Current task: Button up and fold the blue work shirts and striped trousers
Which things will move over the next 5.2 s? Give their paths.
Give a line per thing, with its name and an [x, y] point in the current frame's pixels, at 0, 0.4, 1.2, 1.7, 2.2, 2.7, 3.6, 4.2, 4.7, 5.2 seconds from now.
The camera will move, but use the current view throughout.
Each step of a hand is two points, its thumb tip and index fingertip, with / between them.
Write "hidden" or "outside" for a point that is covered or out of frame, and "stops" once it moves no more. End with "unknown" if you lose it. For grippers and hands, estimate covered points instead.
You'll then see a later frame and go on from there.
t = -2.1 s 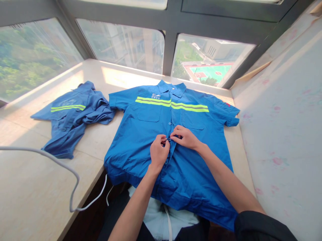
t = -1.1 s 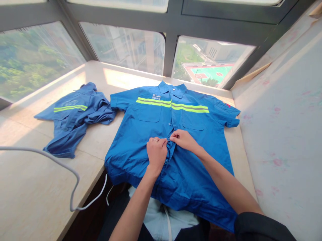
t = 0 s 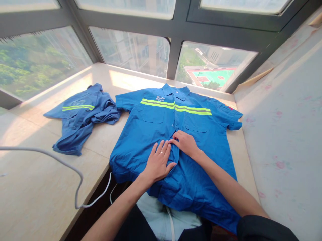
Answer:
blue work shirt with yellow reflective stripes: [173, 144] [172, 145] [171, 144] [171, 143] [172, 143] [168, 142] [168, 139] stops
left hand: [175, 164]/[171, 146] [159, 149]/[154, 135] [154, 144]/[146, 133] [151, 141]/[141, 130] [126, 102]/[124, 105] [126, 101]/[117, 94] [168, 121]/[169, 116] [169, 129]/[172, 125] [169, 128]/[170, 125] [169, 126]/[171, 125]
right hand: [169, 139]/[173, 140] [178, 143]/[180, 129] [181, 145]/[183, 133] [181, 145]/[183, 134] [182, 147]/[183, 135] [179, 148]/[181, 136] [177, 126]/[172, 125] [174, 127]/[170, 125] [173, 126]/[173, 126] [175, 125]/[171, 124]

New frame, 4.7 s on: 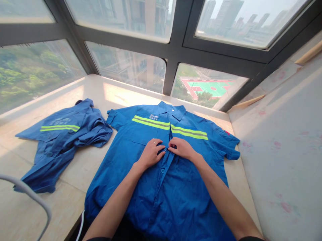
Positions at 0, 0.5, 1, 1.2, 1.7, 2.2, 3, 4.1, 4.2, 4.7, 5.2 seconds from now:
left hand: [164, 152]/[166, 148] [165, 149]/[167, 148] [164, 149]/[167, 149] [165, 150]/[167, 147] [166, 148]/[167, 145] [167, 145]/[166, 146] [168, 149]/[167, 148] [167, 146]/[164, 144] [167, 146]/[164, 145] [167, 146]/[165, 147] [167, 152]/[168, 149]

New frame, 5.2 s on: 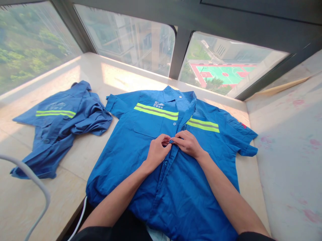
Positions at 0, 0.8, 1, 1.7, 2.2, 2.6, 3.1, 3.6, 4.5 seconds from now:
left hand: [171, 144]/[172, 141] [169, 144]/[170, 141] [169, 144]/[170, 141] [170, 144]/[170, 138] [171, 140]/[172, 143] [168, 140]/[168, 140] [168, 139]/[169, 136] [166, 140]/[168, 130] [168, 141]/[166, 127]
right hand: [174, 141]/[171, 141] [175, 139]/[171, 140] [175, 138]/[171, 138] [174, 142]/[173, 146] [173, 142]/[173, 144] [171, 141]/[174, 143] [180, 131]/[180, 132] [181, 137]/[184, 127] unknown

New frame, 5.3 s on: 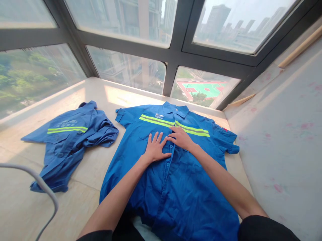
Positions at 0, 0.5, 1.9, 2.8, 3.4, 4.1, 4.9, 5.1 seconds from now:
blue work shirt with yellow reflective stripes: [169, 161] [169, 160] [171, 152] stops
left hand: [171, 155]/[167, 137] [172, 131]/[169, 131] [174, 129]/[174, 129] [175, 128]/[173, 127] [173, 130]/[172, 130] [172, 132]/[174, 128] stops
right hand: [169, 138]/[168, 136] [179, 132]/[174, 131] [177, 130]/[174, 131] [177, 129]/[172, 128] [176, 129]/[172, 129] [176, 129]/[173, 131] [176, 128]/[172, 129] [176, 128]/[174, 126]

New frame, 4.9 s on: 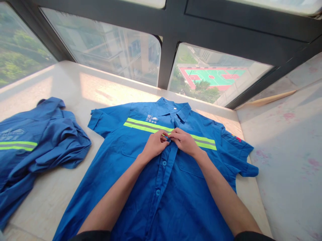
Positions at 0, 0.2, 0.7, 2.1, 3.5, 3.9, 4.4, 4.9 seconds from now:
blue work shirt with yellow reflective stripes: [163, 174] [162, 175] [162, 175] [162, 175] [162, 175] [162, 173] [164, 169] [164, 167]
left hand: [168, 143]/[169, 137] [168, 142]/[169, 137] [166, 141]/[168, 138] [166, 139]/[168, 140] [165, 137]/[167, 134] [168, 127]/[169, 121] [171, 121]/[174, 116] [170, 119]/[174, 116]
right hand: [172, 137]/[167, 139] [172, 137]/[169, 136] [170, 141]/[170, 143] [169, 142]/[169, 141] [172, 136]/[171, 132] [179, 123]/[179, 113] [180, 121]/[173, 115] [177, 120]/[172, 119]

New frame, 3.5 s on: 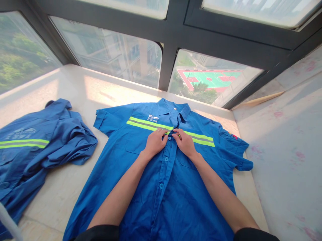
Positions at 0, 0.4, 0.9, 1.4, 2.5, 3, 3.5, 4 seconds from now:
blue work shirt with yellow reflective stripes: [165, 171] [165, 170] [166, 166] stops
left hand: [167, 136]/[168, 132] [169, 126]/[170, 121] [172, 120]/[175, 116] [171, 119]/[174, 117] [173, 117]/[174, 115] [172, 117]/[174, 113] [171, 118]/[175, 114] [175, 121]/[175, 119]
right hand: [173, 135]/[172, 131] [179, 122]/[179, 113] [180, 121]/[174, 115] [177, 120]/[173, 119] [176, 119]/[173, 119] [175, 120]/[171, 116] [175, 119]/[172, 119] [175, 118]/[172, 120]

